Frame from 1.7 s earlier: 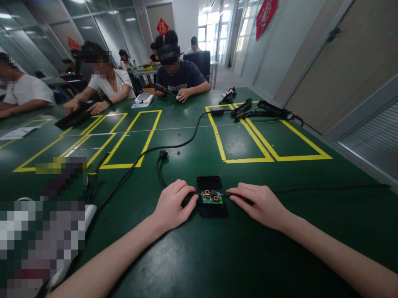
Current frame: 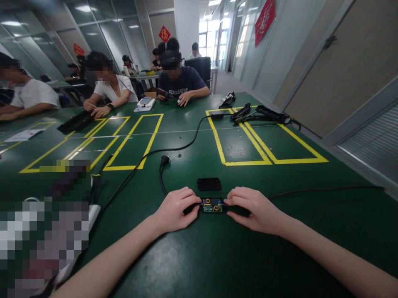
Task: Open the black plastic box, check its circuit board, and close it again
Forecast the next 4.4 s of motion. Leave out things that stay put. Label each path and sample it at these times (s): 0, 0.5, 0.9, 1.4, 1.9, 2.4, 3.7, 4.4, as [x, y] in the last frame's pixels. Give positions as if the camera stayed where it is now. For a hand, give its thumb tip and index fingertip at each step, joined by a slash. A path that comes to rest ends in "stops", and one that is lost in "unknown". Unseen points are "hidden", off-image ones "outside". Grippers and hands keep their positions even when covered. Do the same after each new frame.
black plastic box lid: [209, 184] [209, 184] [209, 184] [211, 192] [213, 195] stops
left hand: [197, 206]/[202, 206] [201, 213]/[203, 210] [203, 207]/[204, 197] [208, 218]/[207, 195] [207, 218]/[208, 191] [207, 218]/[208, 185] [207, 218]/[209, 187] [207, 219]/[207, 189]
right hand: [229, 210]/[226, 209] [228, 210]/[225, 210] [230, 207]/[220, 197] [226, 197]/[220, 197] [224, 196]/[217, 188] [226, 197]/[218, 192] [225, 199]/[220, 194] [225, 201]/[220, 197]

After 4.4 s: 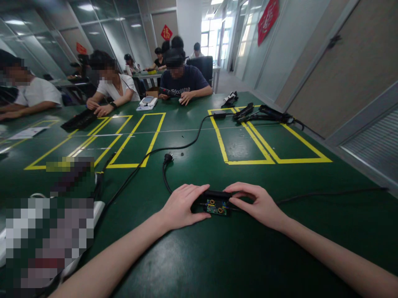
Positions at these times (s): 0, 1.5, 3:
black plastic box lid: [217, 195] [219, 207] [218, 209]
left hand: [209, 216]/[210, 187] [216, 216]/[213, 203] [222, 220]/[205, 212]
right hand: [228, 199]/[223, 195] [226, 216]/[220, 206] [225, 218]/[214, 204]

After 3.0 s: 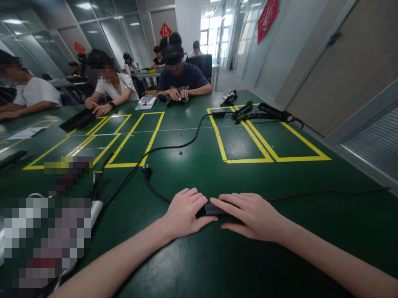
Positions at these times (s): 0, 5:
left hand: [220, 219]/[204, 211] [210, 215]/[210, 212]

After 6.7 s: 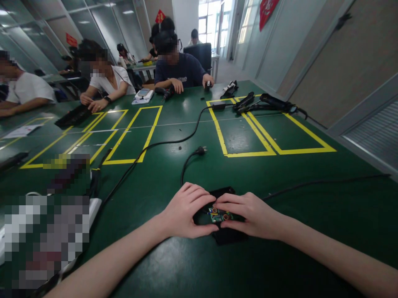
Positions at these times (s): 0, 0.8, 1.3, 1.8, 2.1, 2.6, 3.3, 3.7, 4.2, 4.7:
black plastic box with circuit board and power cord: [221, 219] [222, 216] [220, 212] [220, 207] [220, 207] [220, 202] [218, 200] [217, 197] [219, 210] [219, 206]
black plastic box lid: [222, 194] [215, 195] [216, 192] [214, 181] stops
left hand: [218, 226]/[218, 201] [215, 221]/[208, 206] [211, 221]/[209, 206] [211, 214]/[210, 200] [211, 211]/[212, 196] [205, 201]/[207, 195] [206, 203]/[206, 190] [201, 195]/[203, 190] [198, 202]/[192, 206] [198, 204]/[193, 206]
right hand: [220, 223]/[212, 212] [221, 220]/[214, 210] [219, 215]/[214, 207] [220, 210]/[214, 199] [219, 210]/[216, 201] [232, 203]/[227, 190] [230, 204]/[222, 191] [231, 197]/[225, 190] [236, 205]/[232, 206] [233, 205]/[232, 207]

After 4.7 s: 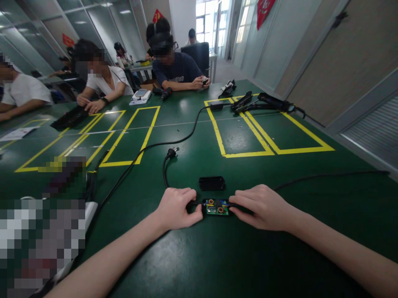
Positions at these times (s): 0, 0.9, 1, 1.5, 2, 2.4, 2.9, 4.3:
black plastic box lid: [212, 183] [212, 183] [212, 183] [212, 184] [216, 191] [220, 189] [218, 190] [221, 192]
left hand: [196, 205]/[191, 208] [203, 205]/[204, 207] [203, 205]/[203, 210] [202, 212]/[204, 212] [200, 213]/[207, 209] [201, 210]/[206, 208] [202, 207]/[206, 206] [204, 207]/[209, 207]
right hand: [232, 207]/[231, 208] [232, 196]/[232, 195] [233, 196]/[228, 189] [230, 197]/[215, 187] [231, 193]/[228, 195] [232, 190]/[235, 192] [231, 189]/[229, 184] [234, 194]/[225, 189]

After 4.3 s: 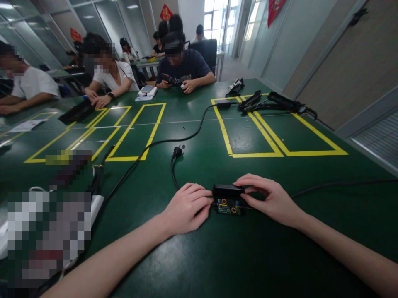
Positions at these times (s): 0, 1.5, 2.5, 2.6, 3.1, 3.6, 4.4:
black plastic box with circuit board and power cord: [229, 207] [227, 213] [227, 214] [227, 214] [224, 210] [224, 210] [282, 149]
black plastic box lid: [228, 192] [227, 208] [227, 210] [227, 210] [223, 205] [224, 206] [285, 144]
left hand: [209, 205]/[214, 206] [218, 220]/[221, 202] [223, 219]/[221, 204] [222, 217]/[221, 204] [225, 215]/[214, 208] [225, 217]/[213, 205] [213, 205]/[217, 193]
right hand: [241, 195]/[232, 189] [239, 222]/[235, 217] [228, 217]/[221, 206] [226, 217]/[220, 204] [237, 205]/[218, 200] [227, 215]/[221, 204] [282, 154]/[275, 140]

